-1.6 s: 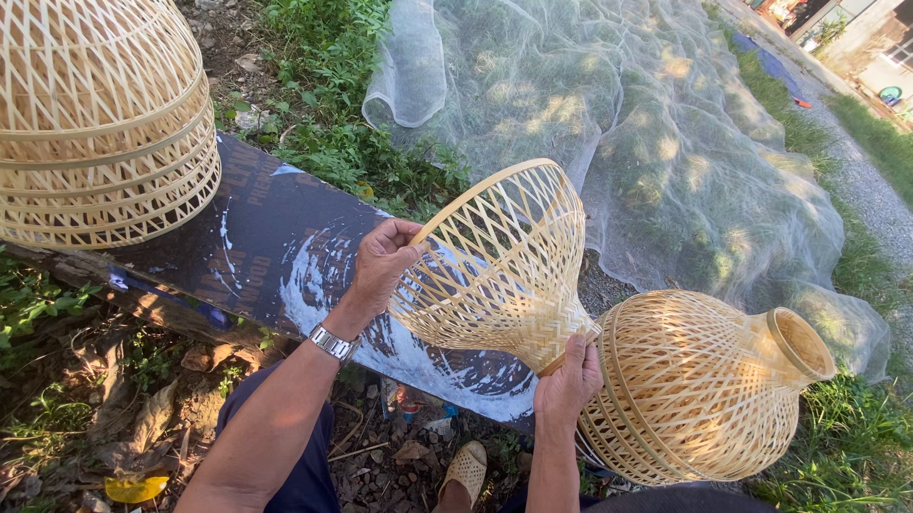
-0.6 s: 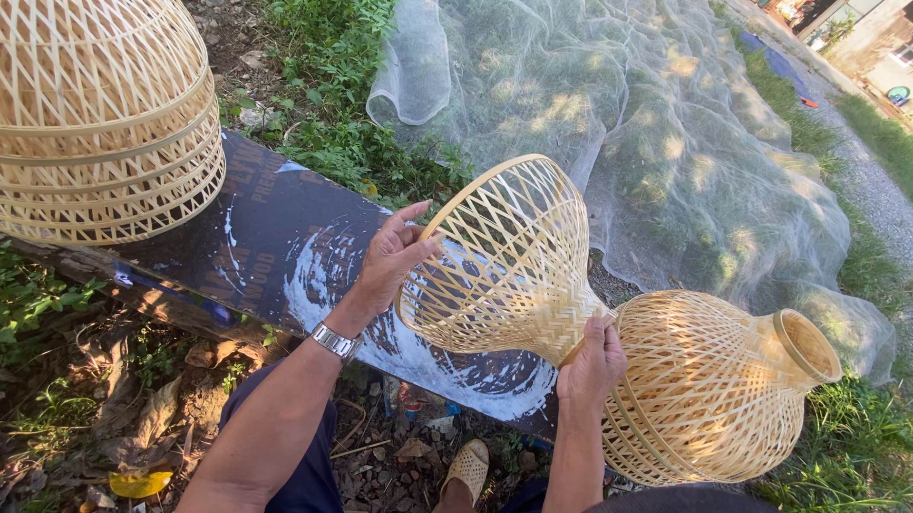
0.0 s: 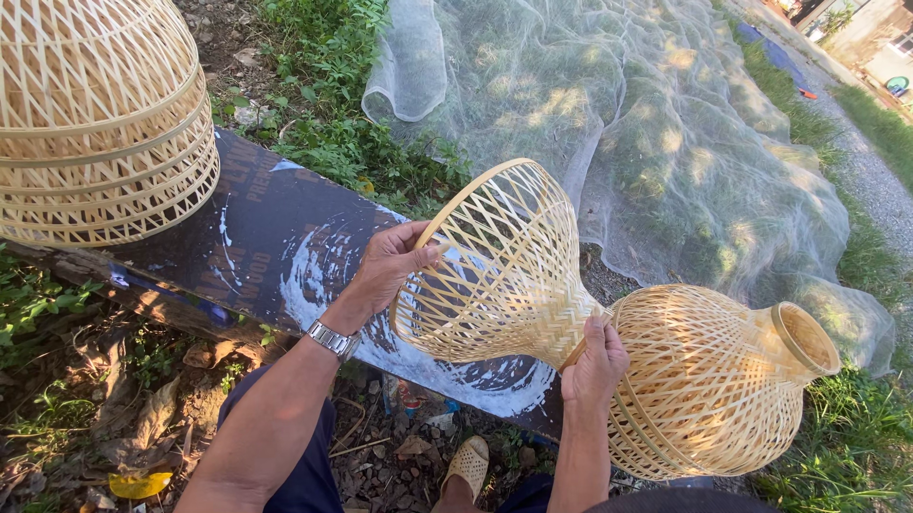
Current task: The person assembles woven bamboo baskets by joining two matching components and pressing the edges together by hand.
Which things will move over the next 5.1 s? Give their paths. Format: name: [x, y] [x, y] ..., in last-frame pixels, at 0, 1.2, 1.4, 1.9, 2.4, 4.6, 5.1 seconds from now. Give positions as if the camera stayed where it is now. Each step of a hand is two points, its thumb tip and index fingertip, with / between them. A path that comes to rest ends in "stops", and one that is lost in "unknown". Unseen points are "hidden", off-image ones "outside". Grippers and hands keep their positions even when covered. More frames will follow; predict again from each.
woven bamboo funnel-shaped basket: [502, 274] [509, 263] [515, 261] [521, 254] [484, 287] outside outside
left hand: [435, 248]/[443, 227] [417, 249]/[428, 241] [418, 248]/[432, 239] [414, 241]/[429, 236] [386, 227]/[383, 203] outside unknown
right hand: [594, 318]/[590, 306] [585, 323]/[578, 312] [590, 324]/[585, 310] [588, 330]/[582, 318] [526, 279]/[534, 289] unknown

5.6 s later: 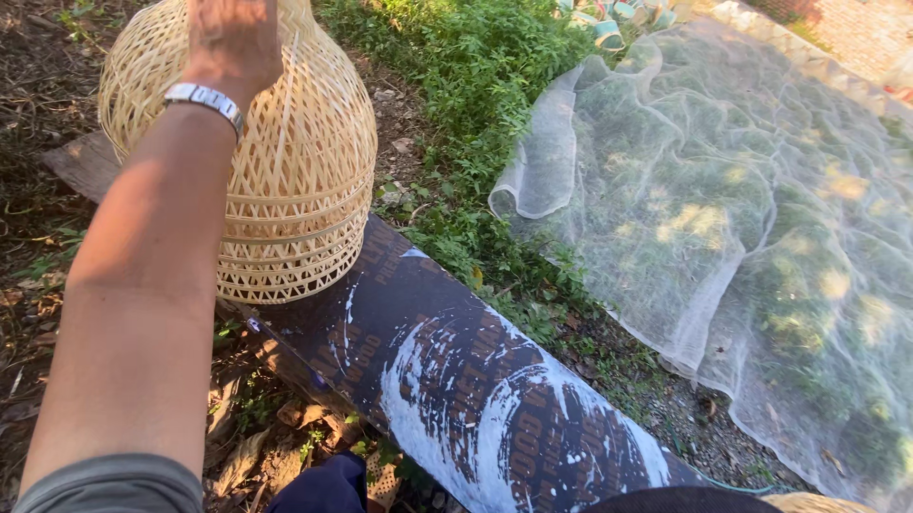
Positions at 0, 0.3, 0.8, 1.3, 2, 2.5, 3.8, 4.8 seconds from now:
woven bamboo funnel-shaped basket: [250, 100] [354, 173] stops
woven bamboo funnel-shaped basket: [813, 504] [813, 504] outside outside outside [600, 401] [581, 410] [563, 405]
left hand: [275, 28]/[262, 4] [429, 187]/[429, 138] [495, 373]/[498, 341] [496, 376]/[501, 351] [499, 375]/[504, 349] [512, 357]/[520, 325] [578, 401]/[595, 391] [574, 398]/[576, 388]

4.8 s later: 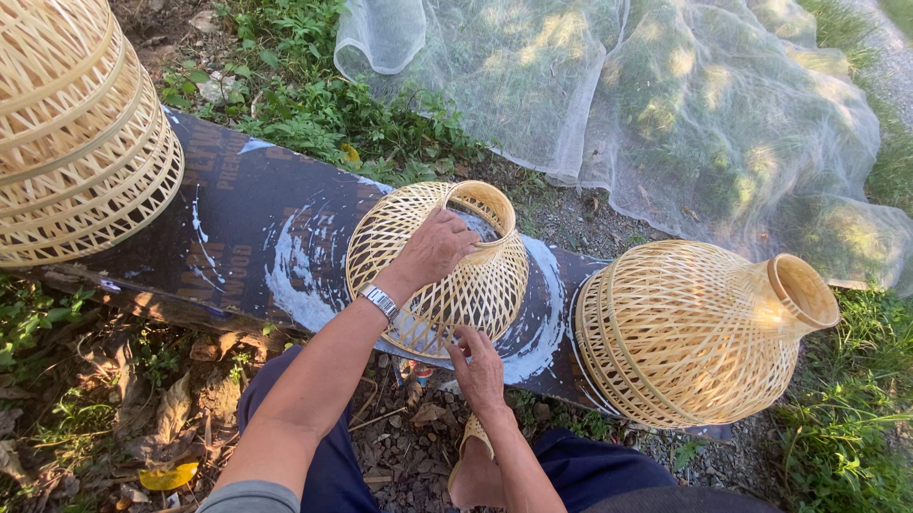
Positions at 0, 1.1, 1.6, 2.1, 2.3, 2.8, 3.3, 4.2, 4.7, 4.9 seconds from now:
woven bamboo funnel-shaped basket: [439, 265] [433, 264] [428, 257] stops
left hand: [475, 251]/[475, 241] [462, 247]/[463, 239] stops
right hand: [450, 345]/[457, 329] [440, 367]/[448, 352] [454, 353]/[463, 336] [444, 335]/[454, 321] [444, 333]/[452, 325] [451, 352]/[460, 332] [434, 337]/[443, 318] [437, 334]/[445, 324] [393, 336]/[401, 306] [386, 335]/[396, 303]

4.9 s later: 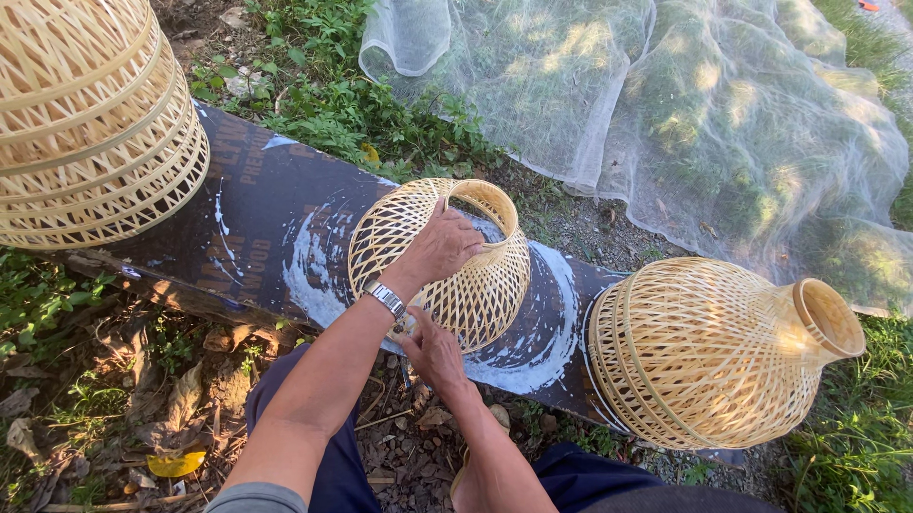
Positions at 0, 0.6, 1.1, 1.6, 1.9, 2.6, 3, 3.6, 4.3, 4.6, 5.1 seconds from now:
left hand: [479, 249]/[479, 244] [481, 250]/[481, 245] [462, 243]/[473, 238] [468, 244]/[470, 238] [473, 244]/[470, 238] [473, 253]/[473, 237] [472, 247]/[469, 245] [471, 246]/[467, 246] [462, 240]/[468, 223] [458, 232]/[466, 229] [463, 239]/[462, 233]
right hand: [402, 340]/[413, 308] [399, 341]/[413, 309] [404, 373]/[412, 349] [447, 350]/[456, 328] [431, 342]/[440, 319] [439, 361]/[447, 343] [444, 341]/[456, 323] [442, 336]/[453, 330] [448, 376]/[459, 362] [454, 357]/[465, 337] [441, 335]/[454, 316]

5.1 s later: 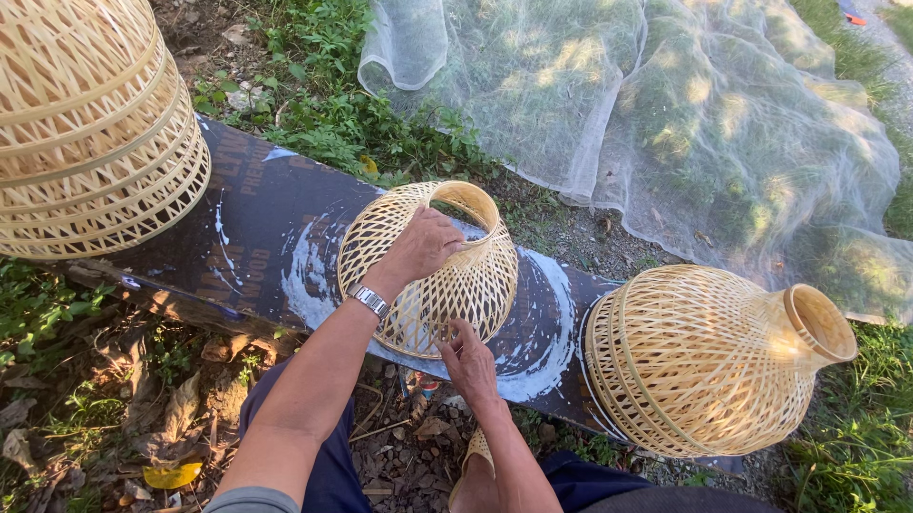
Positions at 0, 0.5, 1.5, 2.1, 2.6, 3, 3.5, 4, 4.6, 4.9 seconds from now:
left hand: [460, 249]/[459, 244] [459, 248]/[458, 243] [458, 246]/[463, 240] [459, 256]/[468, 245] [464, 255]/[465, 247] [462, 253]/[459, 251] [462, 254]/[470, 247] [454, 247]/[460, 237] [441, 243]/[449, 237] [441, 244]/[450, 237]
right hand: [439, 344]/[452, 325] [436, 346]/[446, 330] [454, 373]/[464, 356] [468, 367]/[475, 351] [454, 353]/[462, 334] [450, 346]/[460, 334] [452, 346]/[459, 338] [454, 374]/[461, 368] [445, 338]/[449, 323] [445, 335]/[448, 326]

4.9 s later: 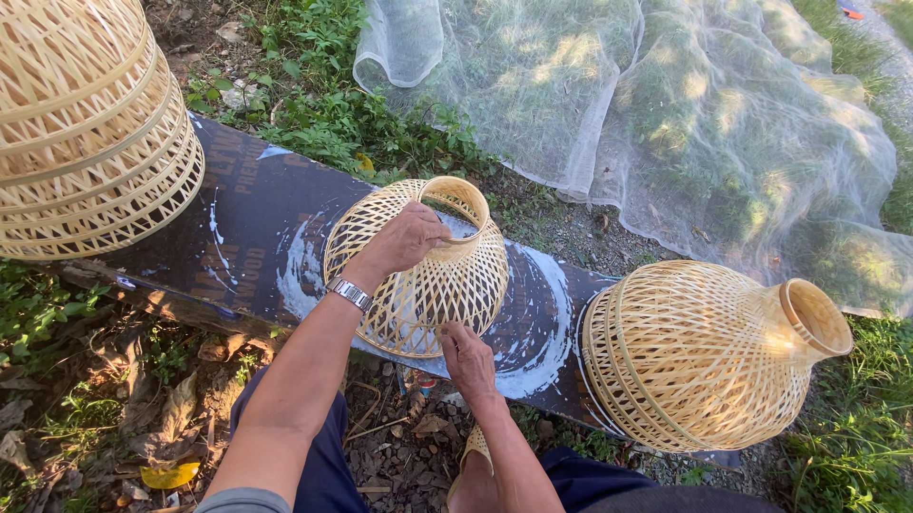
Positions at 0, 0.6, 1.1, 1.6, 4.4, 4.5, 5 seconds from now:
woven bamboo funnel-shaped basket: [418, 265] [418, 264] [445, 283] [448, 296] outside outside hidden
left hand: [438, 246]/[446, 238] [445, 249]/[446, 236] [437, 231]/[442, 216] [445, 231]/[453, 211] [287, 117]/[290, 78] [360, 199]/[352, 164] [417, 263]/[416, 237]
right hand: [442, 337]/[446, 328] [457, 418]/[466, 405] [477, 379]/[503, 349] [457, 391]/[485, 352] [475, 339]/[485, 321] [513, 331]/[525, 312] [744, 313]/[783, 303]

